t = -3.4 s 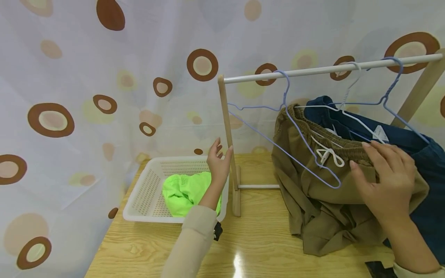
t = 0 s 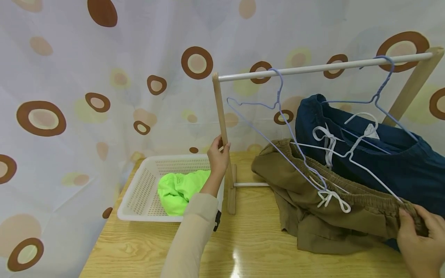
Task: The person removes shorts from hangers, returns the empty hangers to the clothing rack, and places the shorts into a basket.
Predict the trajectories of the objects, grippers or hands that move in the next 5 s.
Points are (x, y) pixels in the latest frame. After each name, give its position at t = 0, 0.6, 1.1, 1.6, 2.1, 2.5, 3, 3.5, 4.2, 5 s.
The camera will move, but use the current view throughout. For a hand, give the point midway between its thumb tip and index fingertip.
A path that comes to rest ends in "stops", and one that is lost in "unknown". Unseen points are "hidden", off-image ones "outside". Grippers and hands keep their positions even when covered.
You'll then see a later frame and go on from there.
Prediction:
brown drawstring shorts: (334, 205) (333, 212) (332, 212) (330, 212) (330, 213) (329, 214) (324, 218) (318, 220) (302, 221) (291, 228)
white wire hanger: (347, 162) (333, 185) (330, 197) (324, 206) (323, 211) (321, 216) (315, 220) (306, 216) (288, 210) (268, 211)
left hand: (233, 138) (232, 138) (232, 139) (232, 149) (262, 181) (272, 193) (269, 206) (260, 210) (251, 207) (238, 211)
right hand: (406, 201) (396, 218) (395, 229) (391, 235) (391, 239) (391, 243) (384, 243) (371, 231) (356, 216) (340, 208)

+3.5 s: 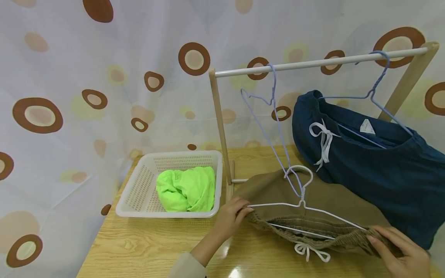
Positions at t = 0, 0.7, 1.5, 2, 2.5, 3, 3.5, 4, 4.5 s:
brown drawstring shorts: (314, 215) (298, 216) (287, 223) (289, 223) (285, 227) (279, 228) (277, 225) (283, 227) (284, 228)
white wire hanger: (302, 211) (284, 205) (265, 206) (253, 204) (253, 193) (256, 193) (257, 194) (269, 202) (273, 206)
left hand: (257, 205) (248, 202) (235, 206) (225, 209) (219, 209) (221, 209) (224, 209) (233, 206) (239, 205)
right hand: (366, 225) (351, 210) (335, 203) (352, 196) (350, 203) (331, 203) (326, 201) (357, 192) (347, 209)

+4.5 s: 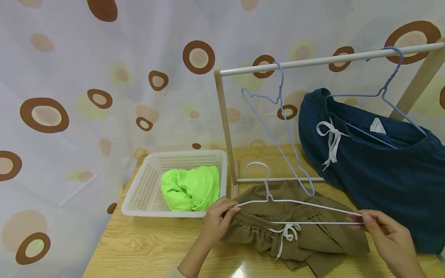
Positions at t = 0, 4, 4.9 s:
white wire hanger: (280, 207) (370, 112) (329, 118)
left hand: (244, 205) (234, 127) (232, 128)
right hand: (356, 211) outside (403, 155)

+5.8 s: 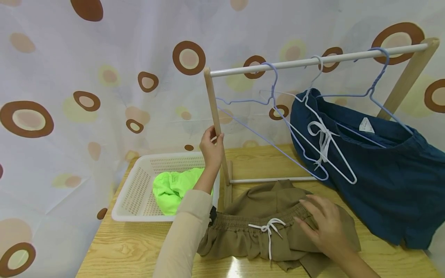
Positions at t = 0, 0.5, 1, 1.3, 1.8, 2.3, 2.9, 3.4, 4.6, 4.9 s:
left hand: (225, 130) (225, 130) (225, 130) (225, 130) (225, 130) (223, 132) (197, 139) (170, 153) (129, 195) (126, 202)
right hand: (296, 207) (279, 211) (276, 216) (277, 217) (280, 213) (284, 211) (286, 210) stops

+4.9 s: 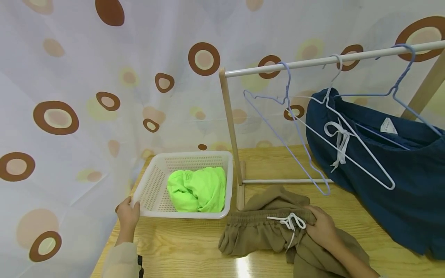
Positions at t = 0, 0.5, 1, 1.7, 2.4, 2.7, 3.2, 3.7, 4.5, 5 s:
brown drawstring shorts: (292, 232) (285, 228) (272, 218) (224, 179) (198, 167) (201, 181) (202, 181) (201, 183) (198, 184) (196, 184)
right hand: (303, 211) (292, 206) (279, 196) (240, 163) (211, 161) (207, 175) (209, 187) (203, 192) (204, 196) (216, 200)

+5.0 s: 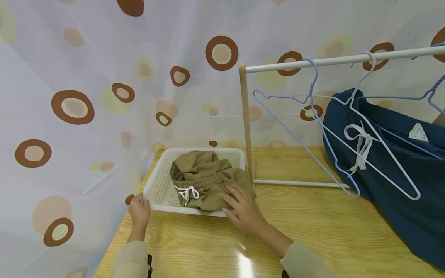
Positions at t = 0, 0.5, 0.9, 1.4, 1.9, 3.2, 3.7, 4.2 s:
left hand: (151, 194) (153, 193) (171, 178) (187, 171) (202, 165) (240, 146) (250, 134) unknown
right hand: (227, 199) (257, 205) (281, 208) (300, 211) (329, 209) (439, 179) outside unknown

